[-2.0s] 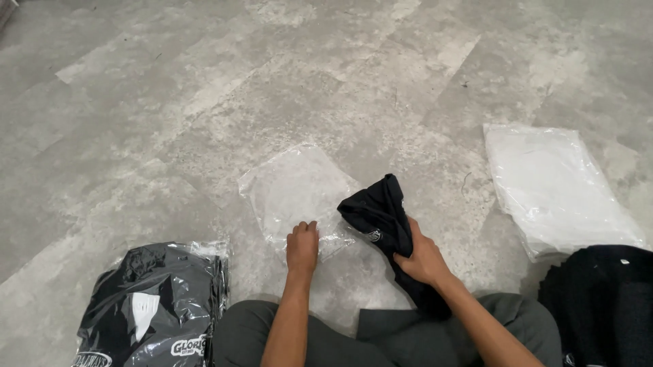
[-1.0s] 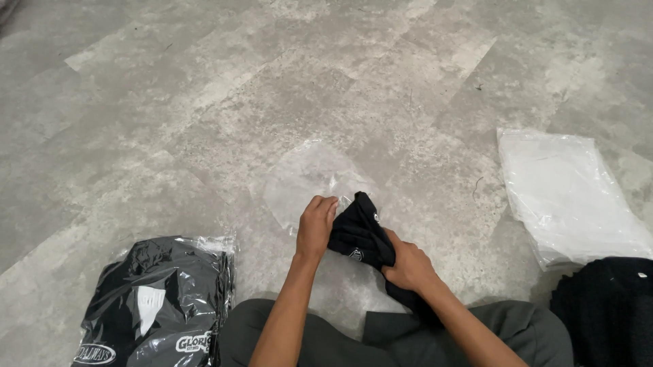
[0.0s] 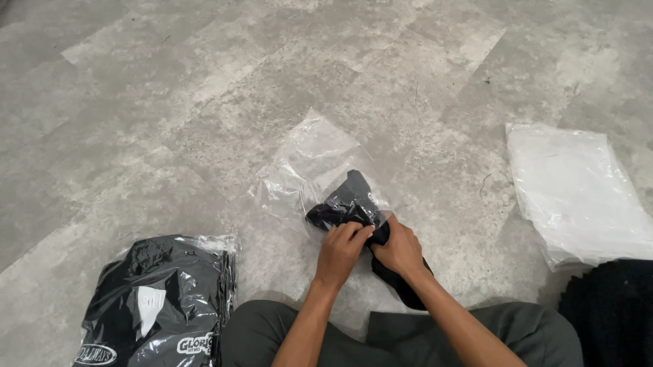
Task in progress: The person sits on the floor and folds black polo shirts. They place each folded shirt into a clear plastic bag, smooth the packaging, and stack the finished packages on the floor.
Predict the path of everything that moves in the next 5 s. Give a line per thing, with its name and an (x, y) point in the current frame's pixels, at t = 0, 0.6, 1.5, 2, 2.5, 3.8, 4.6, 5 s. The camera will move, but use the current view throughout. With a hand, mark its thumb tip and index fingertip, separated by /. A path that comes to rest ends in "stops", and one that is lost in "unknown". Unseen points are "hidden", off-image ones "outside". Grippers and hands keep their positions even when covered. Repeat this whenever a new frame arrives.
black polo shirt: (365, 226) (374, 223) (367, 228) (351, 207) (355, 192) (331, 186) (357, 189) (356, 188)
clear plastic bag: (318, 175) (332, 181) (336, 189) (329, 186) (338, 189) (332, 192) (357, 193) (356, 191)
left hand: (371, 234)/(372, 230) (368, 243)/(336, 240) (344, 242)/(328, 239) (348, 252)/(328, 237) (356, 251)/(334, 234) (323, 260)/(314, 252) (328, 254)/(310, 249) (363, 241)/(344, 217)
right hand: (375, 246)/(380, 219) (377, 233)/(389, 213) (367, 234)/(380, 220) (348, 212)/(363, 202) (361, 203)/(367, 190) (308, 224)/(310, 184) (333, 201)/(345, 178) (390, 241)/(388, 231)

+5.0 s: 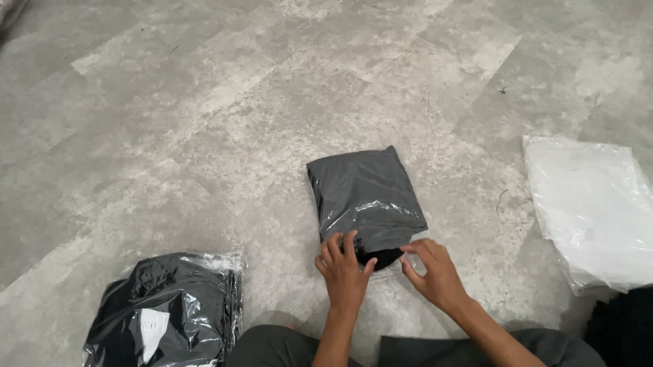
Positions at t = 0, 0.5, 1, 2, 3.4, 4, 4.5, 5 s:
clear plastic bag: (366, 207) (366, 201) (366, 200) (368, 199) stops
left hand: (373, 258)/(354, 234) (369, 251)/(359, 249) (354, 262)/(356, 253) (341, 261)/(337, 258) (334, 256)/(334, 256) (332, 253)/(312, 245) (329, 249)/(313, 244) (326, 243)/(316, 245)
right hand: (403, 261)/(401, 249) (402, 245)/(403, 243) (406, 248)/(409, 245) (426, 264)/(423, 248) (420, 242)/(426, 249) (422, 241)/(434, 232) (424, 235)/(432, 234) (425, 234)/(432, 234)

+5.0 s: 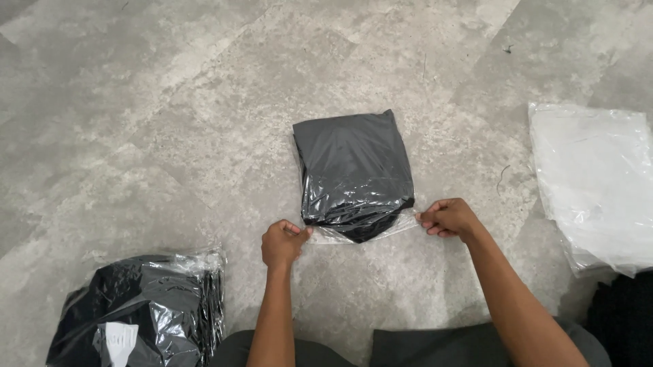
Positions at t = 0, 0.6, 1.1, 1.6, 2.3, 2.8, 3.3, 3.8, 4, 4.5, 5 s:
black polo shirt: (354, 173) (352, 171) (352, 172) (353, 172) (353, 170) (354, 174) (354, 172) (385, 208) (384, 225) (389, 220) (391, 220)
clear plastic bag: (354, 176) (352, 173) (352, 173) (353, 173) (353, 171) (354, 174) (354, 173) (385, 208) (384, 225) (389, 220) (391, 220)
left hand: (310, 233)/(300, 235) (368, 242)/(353, 197) (361, 232)/(361, 201) (365, 235)/(360, 201) (359, 226)/(358, 198) (362, 226)/(362, 198) (367, 232)/(375, 208) (365, 214)/(360, 210) (360, 240)/(361, 225) (301, 233)/(306, 215) (381, 216)/(379, 186)
right hand: (417, 218)/(425, 218) (375, 240)/(378, 203) (370, 221)/(359, 199) (363, 234)/(350, 207) (363, 225)/(355, 194) (358, 140)/(357, 122) (349, 139)/(348, 121) (405, 254)/(390, 222) (405, 293)/(388, 250) (382, 299)/(381, 260) (399, 206)/(407, 179)

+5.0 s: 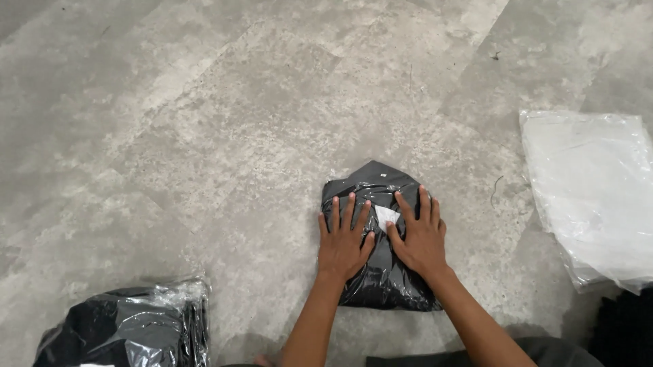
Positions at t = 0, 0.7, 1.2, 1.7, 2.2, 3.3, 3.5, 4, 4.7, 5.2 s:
black polo shirt: (383, 238) (384, 239) (344, 254) (133, 336) outside outside outside outside outside outside
clear plastic bag: (383, 238) (384, 239) (344, 254) (133, 336) outside outside outside outside outside outside
left hand: (372, 233)/(368, 202) (336, 231)/(318, 225) (284, 240)/(285, 242) outside/(18, 354) outside outside outside outside outside outside
right hand: (389, 223)/(397, 194) (416, 223)/(447, 217) (369, 218)/(374, 224) (156, 274)/(171, 275) outside outside outside outside outside/(245, 336) (191, 342)/(208, 310)

